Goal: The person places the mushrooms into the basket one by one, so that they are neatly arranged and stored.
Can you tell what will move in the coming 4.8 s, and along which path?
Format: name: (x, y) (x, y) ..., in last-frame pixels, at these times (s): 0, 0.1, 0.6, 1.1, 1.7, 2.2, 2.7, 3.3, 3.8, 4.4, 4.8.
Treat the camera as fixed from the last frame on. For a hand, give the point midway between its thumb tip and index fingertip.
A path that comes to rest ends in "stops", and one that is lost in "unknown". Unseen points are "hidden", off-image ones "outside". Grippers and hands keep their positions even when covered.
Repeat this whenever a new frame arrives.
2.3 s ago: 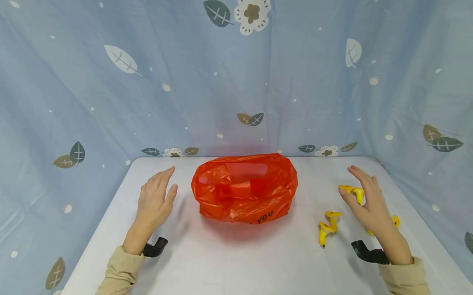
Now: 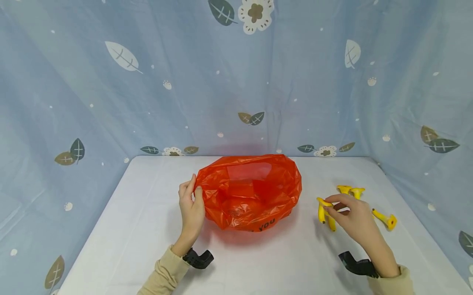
yellow chanterelle mushroom: (322, 208) (321, 203) (309, 187) (289, 172) (254, 172) (242, 181) (237, 190) stops
right hand: (325, 208) (325, 203) (312, 185) (293, 170) (254, 170) (240, 178) (234, 187) (231, 188) (233, 183) (248, 175) (277, 173)

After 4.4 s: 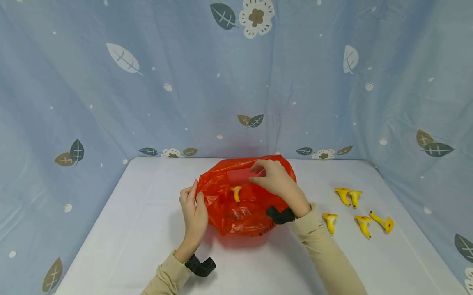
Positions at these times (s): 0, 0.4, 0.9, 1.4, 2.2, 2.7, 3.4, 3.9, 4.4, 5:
yellow chanterelle mushroom: (330, 221) (330, 221) (330, 221) (330, 221) (329, 222) (330, 221) (329, 206) (325, 196) (321, 187) (311, 177)
right hand: (248, 177) (277, 175) (311, 183) (330, 202) (328, 219) (328, 218) (326, 203) (325, 192) (321, 183) (311, 172)

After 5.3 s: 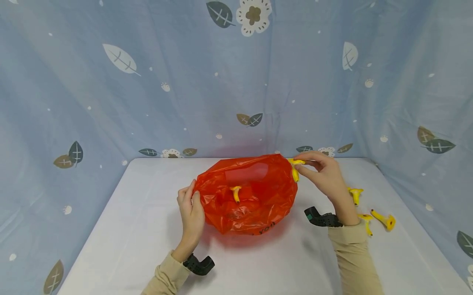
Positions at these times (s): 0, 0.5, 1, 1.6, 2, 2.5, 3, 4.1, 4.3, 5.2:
yellow chanterelle mushroom: (295, 168) (267, 168) (254, 180) (252, 190) (253, 195) stops
right hand: (295, 164) (266, 164) (251, 177) (249, 188) (249, 192) (249, 191) (252, 183) (299, 172) (318, 171) (359, 200)

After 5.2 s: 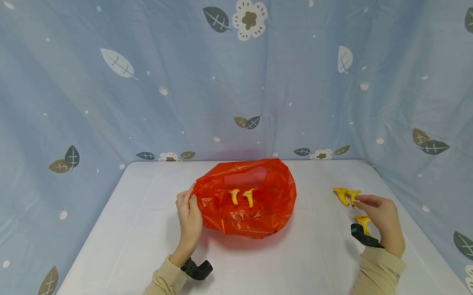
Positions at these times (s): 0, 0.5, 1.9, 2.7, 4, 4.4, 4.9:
yellow chanterelle mushroom: (363, 223) (363, 223) (344, 203) (332, 191) (273, 176) (256, 177) (242, 185)
right hand: (357, 202) (359, 218) (344, 198) (330, 186) (268, 170) (250, 174) (237, 183)

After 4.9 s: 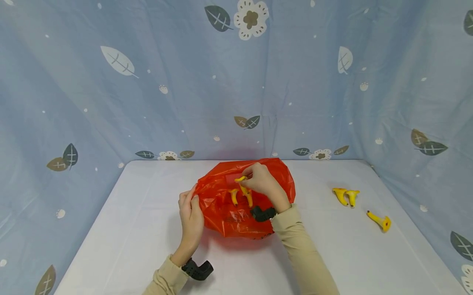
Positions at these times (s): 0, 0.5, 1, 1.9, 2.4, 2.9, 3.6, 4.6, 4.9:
yellow chanterelle mushroom: (242, 184) (231, 189) hidden hidden hidden hidden hidden (220, 200) (220, 200)
right hand: (237, 183) (227, 189) (224, 193) (224, 194) (222, 196) (223, 196) (223, 191) (257, 182) (281, 177)

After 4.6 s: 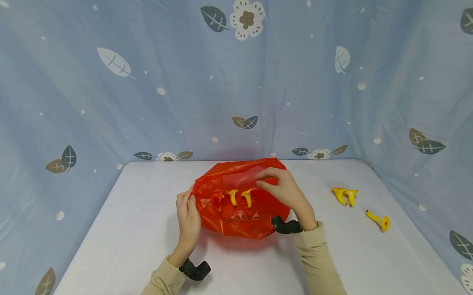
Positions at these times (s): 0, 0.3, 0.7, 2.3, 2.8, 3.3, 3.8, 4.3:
yellow chanterelle mushroom: (379, 220) (379, 220) (379, 220) hidden hidden (379, 223) (375, 210) (366, 197)
right hand: (255, 182) (279, 177) (325, 174) unknown

